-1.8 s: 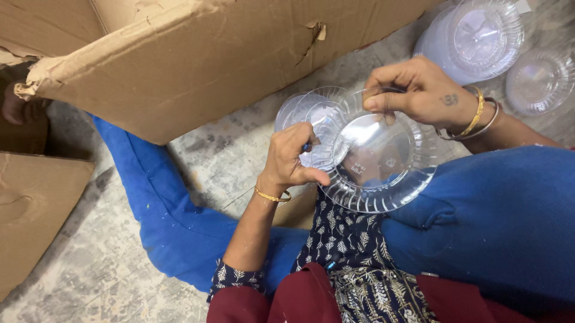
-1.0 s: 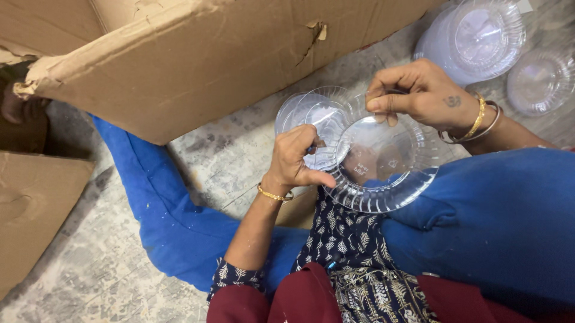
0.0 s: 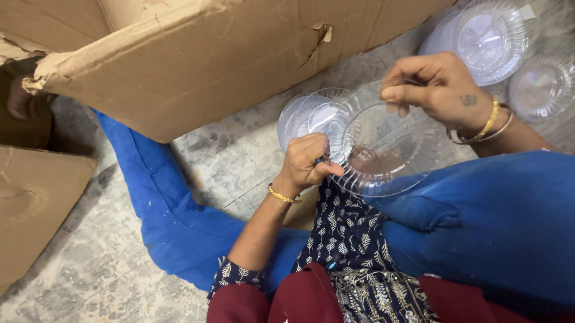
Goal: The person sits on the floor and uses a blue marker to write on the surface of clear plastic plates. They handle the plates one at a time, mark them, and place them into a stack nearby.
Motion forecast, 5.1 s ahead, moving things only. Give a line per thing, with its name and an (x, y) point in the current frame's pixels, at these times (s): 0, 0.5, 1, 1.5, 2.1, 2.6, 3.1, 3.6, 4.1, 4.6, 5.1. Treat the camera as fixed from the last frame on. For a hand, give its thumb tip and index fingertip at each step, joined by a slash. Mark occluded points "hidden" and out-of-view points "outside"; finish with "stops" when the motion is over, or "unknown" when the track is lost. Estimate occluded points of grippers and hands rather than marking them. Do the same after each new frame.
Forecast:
clear fluted plastic plate: (386, 139) (379, 148) (356, 96) (383, 126) (379, 136) (382, 129) (374, 127) (366, 124) (364, 123) (363, 117) (363, 114)
small blue-handled blade tool: (320, 161) (311, 144) (293, 140) (302, 135) (317, 145) (321, 156) (310, 138) (306, 137) (299, 131) (298, 139) (303, 136)
left hand: (344, 177)/(317, 158) (339, 158)/(330, 132) (313, 126)/(306, 113) (334, 176)/(312, 122) (344, 188)/(319, 144) (342, 173)/(317, 156) (338, 184)/(315, 136) (327, 135)/(312, 137) (333, 137)/(304, 134) (328, 132)/(301, 142) (326, 124)/(307, 136)
right hand: (385, 95)/(385, 98) (378, 104)/(377, 105) (388, 68)/(379, 38) (386, 86)/(370, 67) (376, 97)/(364, 87) (383, 90)/(374, 81) (379, 87)/(373, 79) (378, 84)/(371, 73) (376, 84)/(369, 72) (380, 77)/(375, 65) (379, 77)/(375, 63)

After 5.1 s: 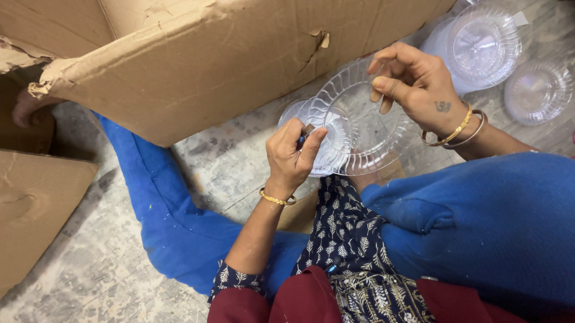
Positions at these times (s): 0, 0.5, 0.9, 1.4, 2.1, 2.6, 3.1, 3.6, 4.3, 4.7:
clear fluted plastic plate: (361, 118) (362, 112) (360, 114) (360, 110) (360, 103) (360, 102) (363, 141) (366, 143) (364, 138) (373, 138)
left hand: (324, 128)/(306, 140) (323, 129)/(303, 140) (327, 131)/(301, 143) (326, 129)/(309, 142) (329, 139)/(300, 139) (327, 135)/(310, 145) (315, 126)/(308, 130) (334, 139)/(309, 137) (328, 128)/(306, 139) (341, 135)/(319, 142)
right hand: (376, 82)/(372, 68) (379, 76)/(376, 64) (377, 77)/(374, 67) (378, 74)/(376, 62) (381, 68)/(382, 58) (382, 67)/(383, 57) (359, 104)/(351, 100) (360, 98)/(357, 102) (361, 94)/(359, 96) (372, 93)/(372, 98)

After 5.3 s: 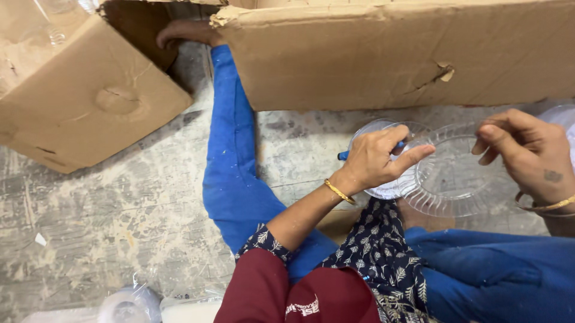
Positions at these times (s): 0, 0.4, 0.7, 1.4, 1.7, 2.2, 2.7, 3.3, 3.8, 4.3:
small blue-handled blade tool: (388, 148) (390, 147) (391, 149) (405, 155) (386, 146) (387, 151) (385, 145) (386, 152) (386, 158) (389, 157)
left hand: (428, 153)/(398, 151) (428, 155)/(398, 153) (429, 152)/(399, 153) (422, 165)/(400, 174) (409, 173)/(391, 150) (409, 157)/(387, 157) (414, 166)/(385, 152) (415, 165)/(386, 157) (416, 169)/(382, 164) (420, 173)/(387, 164)
right hand: (485, 129)/(481, 135) (485, 129)/(480, 134) (485, 129)/(479, 133) (480, 135)/(473, 137) (487, 129)/(483, 135) (481, 128)/(479, 134) (473, 130)/(471, 136) (468, 132)/(466, 138) stops

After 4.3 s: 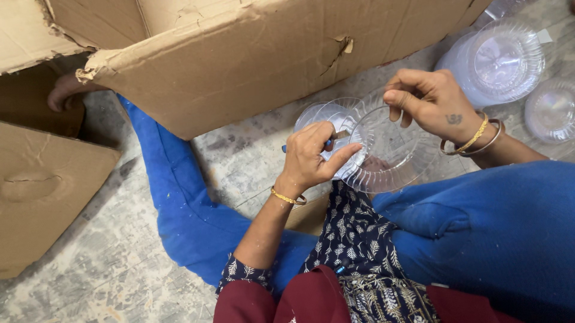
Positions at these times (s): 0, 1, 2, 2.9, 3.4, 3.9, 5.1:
clear fluted plastic plate: (386, 140) (389, 157) (386, 151) stops
left hand: (359, 147)/(328, 148) (358, 156)/(327, 143) (356, 144)/(334, 149) (355, 136)/(333, 142) (353, 134)/(331, 142) (357, 152)/(329, 153) (356, 145)/(327, 149)
right hand: (387, 95)/(388, 100) (381, 106)/(381, 112) (377, 113)/(379, 115) (380, 106)/(381, 108) (380, 106)/(383, 107) (378, 113)/(379, 116) (379, 110)/(381, 113)

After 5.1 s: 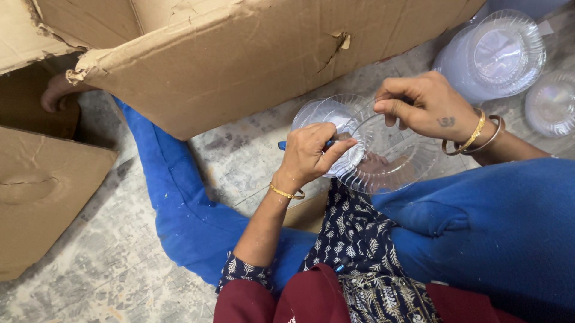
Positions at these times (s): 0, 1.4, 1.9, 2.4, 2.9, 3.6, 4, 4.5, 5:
clear fluted plastic plate: (385, 144) (387, 142) (389, 150) (385, 148) (387, 151) (384, 156) (419, 77) (403, 75) (401, 89)
small blue-handled blade tool: (327, 142) (324, 139) (322, 133) (327, 141) (327, 135) (319, 139) (289, 127) (295, 129) (296, 129)
left hand: (354, 143)/(325, 147) (351, 145)/(322, 147) (353, 149)/(325, 139) (352, 142)/(330, 145) (354, 146)/(327, 141) (344, 139)/(327, 139) (308, 114)/(289, 130) (314, 118)/(299, 131) (318, 118)/(301, 131)
right hand: (378, 106)/(379, 109) (381, 97)/(383, 102) (376, 108)/(381, 112) (374, 111)/(380, 113) (374, 111)/(379, 115) (372, 110)/(379, 116) (462, 46)/(449, 42) (464, 64)/(444, 50) (461, 87)/(446, 50)

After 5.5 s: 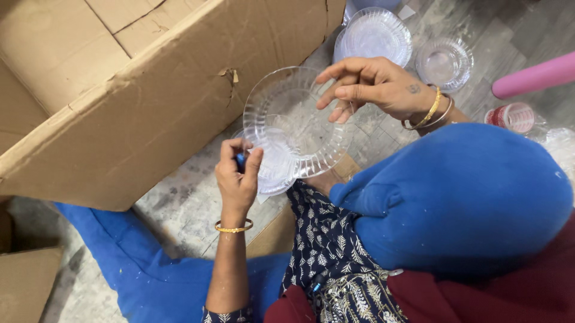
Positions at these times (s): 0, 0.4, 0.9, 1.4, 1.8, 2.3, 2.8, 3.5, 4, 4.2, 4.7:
clear fluted plastic plate: (298, 122) (257, 110) (278, 102) (390, 38) (380, 42) stops
small blue-handled blade tool: (241, 161) (243, 175) (244, 179) (211, 188) (203, 185) (185, 223) outside outside (154, 226) (161, 184) (207, 122)
left hand: (258, 150)/(249, 149) (242, 152)/(235, 152) (247, 160)/(237, 157) (208, 164)/(195, 164) (207, 159)/(192, 162) (189, 195)/(172, 198) (192, 304)/(176, 314) outside (154, 194)/(150, 203) (163, 155)/(156, 162) (219, 103)/(210, 104)
right hand: (341, 89)/(320, 81) (332, 115)/(312, 108) (329, 83)/(316, 83) (406, 14)/(413, 17) (425, 7)/outside outside outside outside (306, 161)/(272, 127) (275, 143)/(252, 113) (267, 145)/(267, 131)

